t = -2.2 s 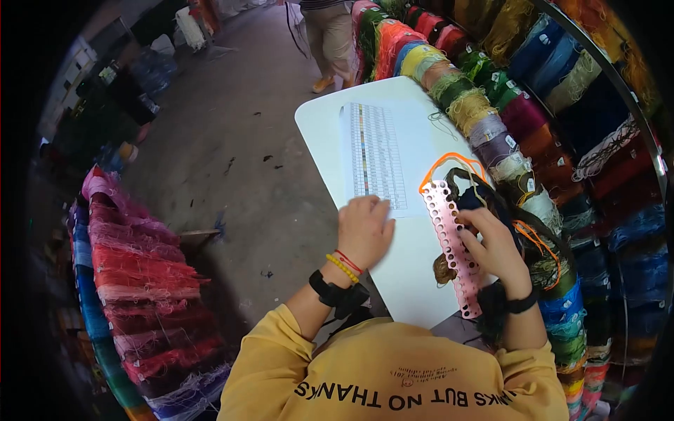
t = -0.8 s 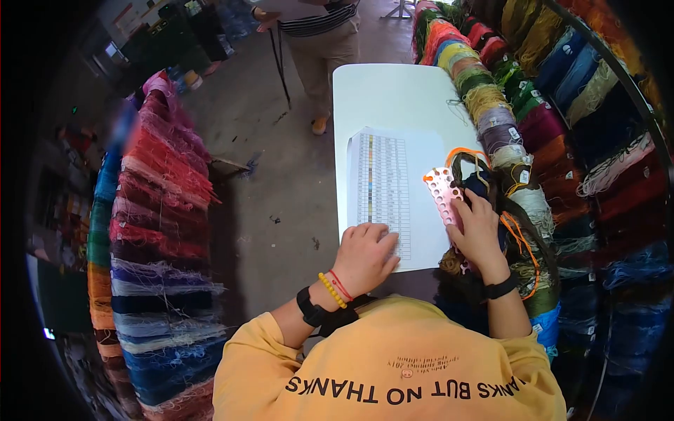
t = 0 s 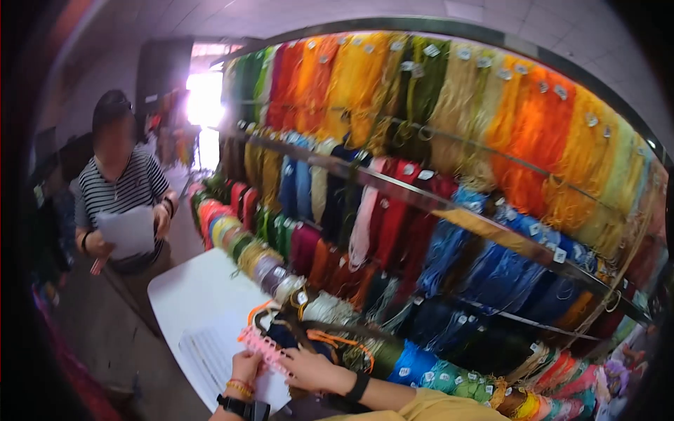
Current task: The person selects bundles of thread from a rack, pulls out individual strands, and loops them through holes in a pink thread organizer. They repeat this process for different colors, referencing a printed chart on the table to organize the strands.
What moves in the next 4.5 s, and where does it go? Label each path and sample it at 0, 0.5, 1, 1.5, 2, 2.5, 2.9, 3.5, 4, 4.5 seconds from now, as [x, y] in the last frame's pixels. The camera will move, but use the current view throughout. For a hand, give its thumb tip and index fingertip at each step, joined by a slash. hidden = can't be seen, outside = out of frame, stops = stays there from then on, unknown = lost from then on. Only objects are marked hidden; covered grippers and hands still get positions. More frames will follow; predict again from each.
pink thread organizer: [272, 355] [288, 368] [278, 361] [284, 364] [292, 369] [294, 369] [294, 366] [285, 364] stops
golden orange thread strand: hidden hidden hidden hidden [493, 117] [412, 212] [406, 314] [324, 340] stops
left hand: [260, 355]/[262, 359] [258, 354]/[258, 356] [258, 354]/[261, 358] [259, 356]/[260, 361] [260, 355]/[262, 360] [259, 354]/[260, 358] [260, 353]/[262, 352] [254, 345]/[250, 339] [251, 344]/[253, 341] [240, 350]/[243, 348]
right hand: [288, 381]/[283, 362] [511, 135]/[508, 137] [508, 84]/[518, 86] [516, 76]/[517, 81] [484, 64]/[488, 64] [311, 324]/[317, 323] [527, 285]/[527, 278] [253, 335]/[255, 333] [249, 342]/[248, 335] [255, 343]/[257, 342]

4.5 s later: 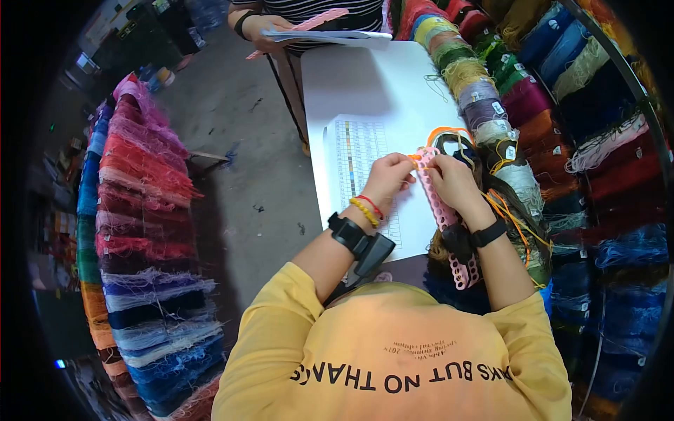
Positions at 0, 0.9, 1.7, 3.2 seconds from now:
golden orange thread strand: [505, 219] [439, 187] [372, 172] [388, 164]
left hand: [412, 166]/[415, 166] [413, 169]/[418, 170] [367, 195]/[366, 182] [361, 169]/[356, 155]
right hand: [433, 168]/[435, 167] [442, 154]/[444, 161] [450, 145]/[449, 155] [473, 227]/[474, 222]

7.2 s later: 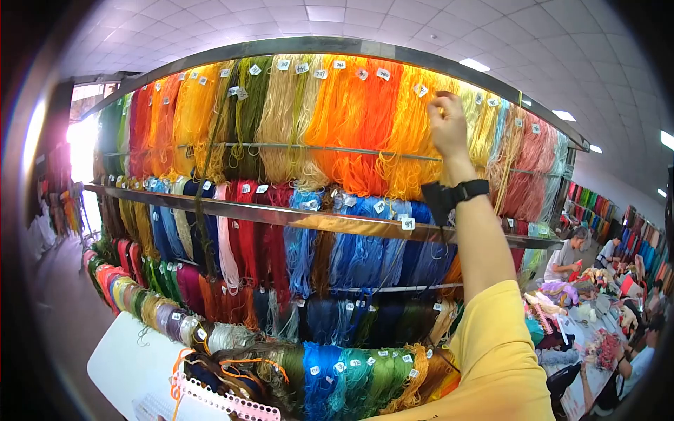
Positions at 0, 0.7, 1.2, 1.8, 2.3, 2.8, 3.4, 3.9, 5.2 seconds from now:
light yellow thread strand: hidden [226, 332] [261, 351] [262, 355] [258, 358] [250, 359] [241, 361] outside hidden
left hand: outside outside/[163, 418] [184, 393]/[189, 394] [184, 389]/[184, 385] [183, 390]/[185, 390] [172, 399]/[174, 397] [172, 391]/[178, 385] unknown
right hand: [421, 107]/[421, 107] [234, 302]/[236, 303] [187, 377]/[185, 376] [179, 382]/[180, 379] [180, 385]/[181, 382] [186, 386]/[187, 384] [187, 393]/[183, 387] [195, 391]/[184, 375] [515, 106]/[511, 111]

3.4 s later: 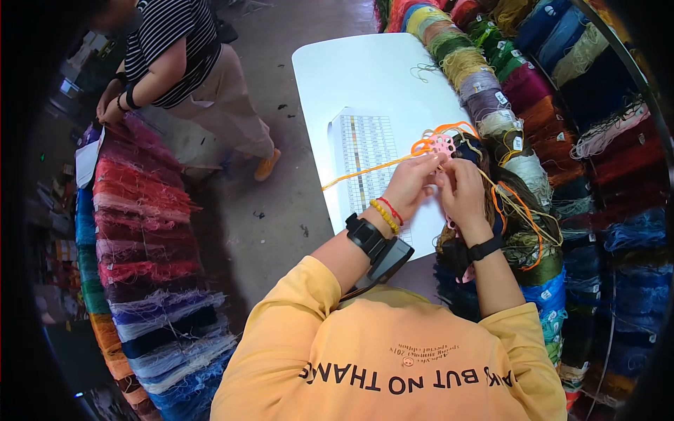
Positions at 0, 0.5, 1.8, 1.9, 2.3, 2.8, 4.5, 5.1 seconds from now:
pink thread organizer: [453, 208] [454, 205] [465, 217] stops
light yellow thread strand: [516, 207] [317, 179] hidden hidden [375, 173] stops
cream thread strand: hidden hidden hidden hidden hidden [529, 320] hidden [466, 251]
left hand: [434, 158]/[444, 158] [211, 190]/[215, 203] [503, 253]/[511, 235] [512, 257]/[520, 240] [584, 339]/[597, 331] [533, 315]/[544, 304] unknown
right hand: [444, 175]/[449, 167] [447, 178]/[459, 155] unknown

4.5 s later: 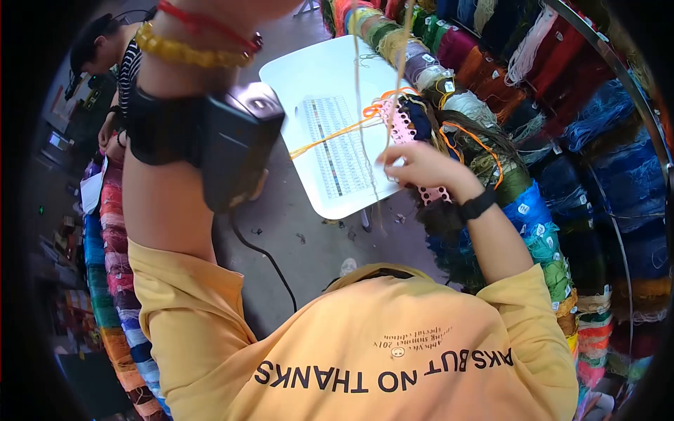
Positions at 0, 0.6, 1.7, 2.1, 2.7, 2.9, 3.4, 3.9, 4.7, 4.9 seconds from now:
cream thread strand: hidden [399, 156] [400, 189] [400, 184] [402, 171] [398, 174] [403, 176] [355, 128] [349, 133] [349, 133]

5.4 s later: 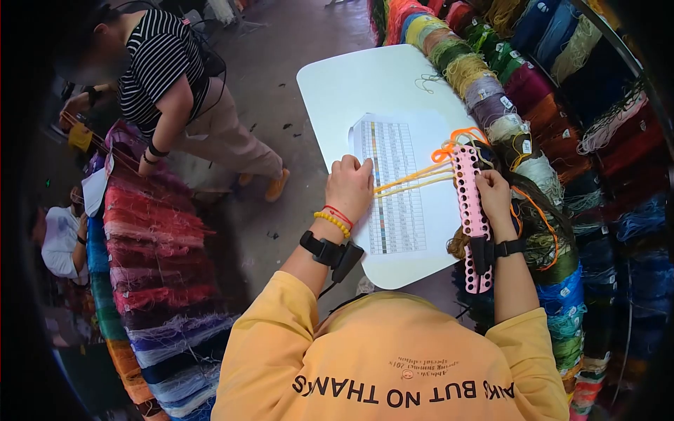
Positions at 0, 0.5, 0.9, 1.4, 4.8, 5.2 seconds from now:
right hand: [478, 177]/[481, 178] [477, 176]/[480, 178] [478, 174]/[480, 174] [518, 205]/[520, 200] unknown

